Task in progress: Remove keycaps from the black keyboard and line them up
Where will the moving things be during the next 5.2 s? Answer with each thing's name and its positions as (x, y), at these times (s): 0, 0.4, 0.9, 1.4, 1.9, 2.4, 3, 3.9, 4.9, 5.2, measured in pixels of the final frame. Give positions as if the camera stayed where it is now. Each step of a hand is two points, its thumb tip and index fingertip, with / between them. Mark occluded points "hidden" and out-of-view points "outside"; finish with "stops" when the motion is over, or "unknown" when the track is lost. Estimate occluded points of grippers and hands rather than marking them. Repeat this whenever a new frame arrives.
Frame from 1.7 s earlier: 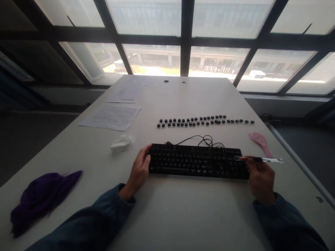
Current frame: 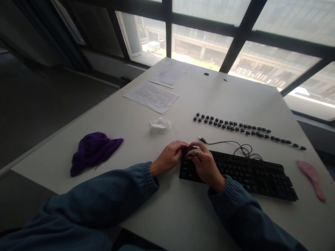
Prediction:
wire keycap puller: (195, 154) (193, 153) (191, 152) (191, 154) (192, 154) (189, 149) (191, 159) (199, 148) (206, 152) (203, 152)
left hand: (183, 149)/(190, 148) (182, 150)/(190, 149) (183, 152)/(191, 149) (182, 153)/(190, 149) (183, 153)/(190, 149) (183, 152)/(190, 148) (183, 152)/(190, 149) (184, 148)/(189, 141) (184, 151)/(192, 147) (185, 153)/(192, 148)
right hand: (191, 155)/(188, 158) (189, 156)/(187, 159) (189, 155)/(189, 159) (189, 157)/(188, 162) (190, 156)/(187, 159) (188, 153)/(189, 158) (189, 159)/(185, 162) (197, 154)/(195, 157) (198, 148)/(200, 151) (194, 148)/(197, 152)

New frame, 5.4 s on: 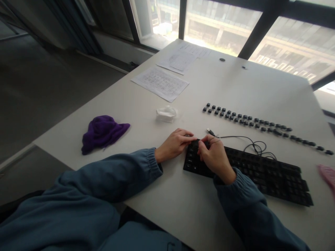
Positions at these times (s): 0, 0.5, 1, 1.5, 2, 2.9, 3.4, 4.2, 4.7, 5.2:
wire keycap puller: (206, 143) (203, 149) (207, 148) (208, 141) (201, 134) (205, 152) (208, 144) (206, 150) (210, 144) (210, 144)
left hand: (190, 142)/(199, 140) (191, 142)/(198, 140) (191, 142)/(198, 140) (191, 143)/(198, 140) (189, 144)/(197, 140) (190, 143)/(197, 140) (191, 143)/(197, 140) (196, 158)/(200, 150) (194, 152)/(198, 149) (195, 152)/(197, 150)
right hand: (198, 141)/(201, 145) (197, 145)/(197, 151) (199, 144)/(200, 150) (199, 139)/(199, 147) (196, 138)/(195, 142) (199, 147)/(199, 153) (202, 140)/(201, 146) (201, 145)/(200, 152) (205, 139)/(202, 146) (206, 140)/(203, 146)

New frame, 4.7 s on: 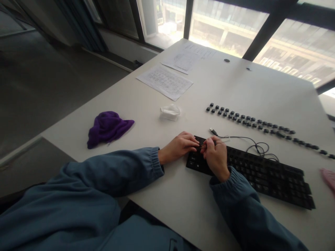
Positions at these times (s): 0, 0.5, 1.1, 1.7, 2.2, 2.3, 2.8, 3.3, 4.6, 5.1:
wire keycap puller: (213, 142) (214, 143) (220, 143) (218, 142) (220, 143) (220, 143) (221, 143) (223, 142) (236, 152) (239, 152)
wide black keycap: hidden hidden hidden hidden hidden hidden hidden (197, 132) (208, 112) (208, 112)
left hand: (197, 150)/(201, 147) (198, 150)/(200, 148) (198, 150)/(199, 149) (197, 148)/(199, 148) (197, 149)/(200, 148) (197, 151)/(200, 148) (196, 147)/(200, 148) (198, 132)/(196, 130) (206, 109)/(206, 104) (205, 150)/(206, 148)
right hand: (208, 138)/(205, 145) (209, 139)/(206, 144) (219, 137)/(216, 142) (219, 136)/(216, 141) (218, 135)/(215, 141) (218, 136)/(215, 141) (218, 135)/(214, 141) (218, 135)/(214, 141) (233, 143)/(227, 150) (234, 142)/(227, 148)

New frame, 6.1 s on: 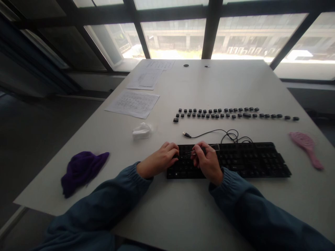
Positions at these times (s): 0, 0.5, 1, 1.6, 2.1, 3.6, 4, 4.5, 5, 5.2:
wire keycap puller: (202, 151) (202, 151) (203, 149) (181, 143) (184, 142) (185, 145) (184, 148) (185, 152) (187, 151) (187, 150)
small black keycap: hidden hidden hidden hidden hidden hidden hidden hidden (175, 152) (173, 145)
left hand: (177, 159)/(179, 157) (177, 159)/(179, 157) (177, 157)/(180, 155) (178, 156)/(177, 154) (173, 150)/(177, 148) (178, 156)/(180, 147) (179, 156)/(182, 153) (178, 155)/(184, 154) (176, 156)/(178, 151) (173, 148)/(174, 142)
right hand: (195, 145)/(195, 151) (195, 145)/(195, 151) (197, 145)/(195, 148) (182, 154)/(177, 134) (181, 145)/(181, 147) (184, 146)/(182, 148) (182, 151)/(178, 152) (182, 153)/(177, 156) (183, 152)/(178, 155) (184, 151)/(179, 153)

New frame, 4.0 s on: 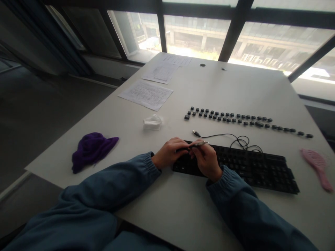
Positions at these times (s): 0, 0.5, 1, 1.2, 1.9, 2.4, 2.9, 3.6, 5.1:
wire keycap puller: (196, 145) (196, 148) (199, 148) (200, 147) (200, 144) (200, 144) (209, 139) (199, 141) (199, 145)
small black keycap: hidden hidden (186, 147) (184, 140) (193, 118) stops
left hand: (189, 152)/(191, 149) (188, 151)/(193, 151) (187, 151)/(188, 147) (184, 143)/(185, 138) (193, 120)/(197, 115) (192, 120)/(196, 116) (193, 117)/(196, 113) (186, 142)/(190, 143) (184, 140)/(189, 141)
right hand: (194, 148)/(189, 148) (194, 149)/(188, 151) (196, 148)/(190, 150) (197, 147)/(191, 148) (196, 147)/(191, 147) (197, 147)/(192, 146) (204, 143)/(199, 143) (198, 144)/(195, 146) (197, 149)/(193, 148)

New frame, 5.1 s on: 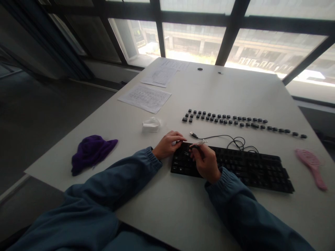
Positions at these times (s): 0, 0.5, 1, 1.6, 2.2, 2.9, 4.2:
wire keycap puller: (196, 146) (190, 147) (193, 144) (192, 149) (199, 145) (201, 146) (202, 147)
small black keycap: hidden hidden hidden hidden hidden (190, 149) (195, 120)
left hand: (181, 142)/(187, 142) (178, 148)/(182, 148) (179, 148)/(183, 147) (179, 148)/(183, 147) (179, 147)/(183, 147) (188, 151)/(192, 149) (196, 122)/(198, 120)
right hand: (193, 150)/(190, 149) (189, 149)/(186, 149) (193, 147)/(190, 150) (192, 152)/(188, 154) (199, 146)/(196, 146) (196, 148)/(191, 148) (200, 147)/(194, 148)

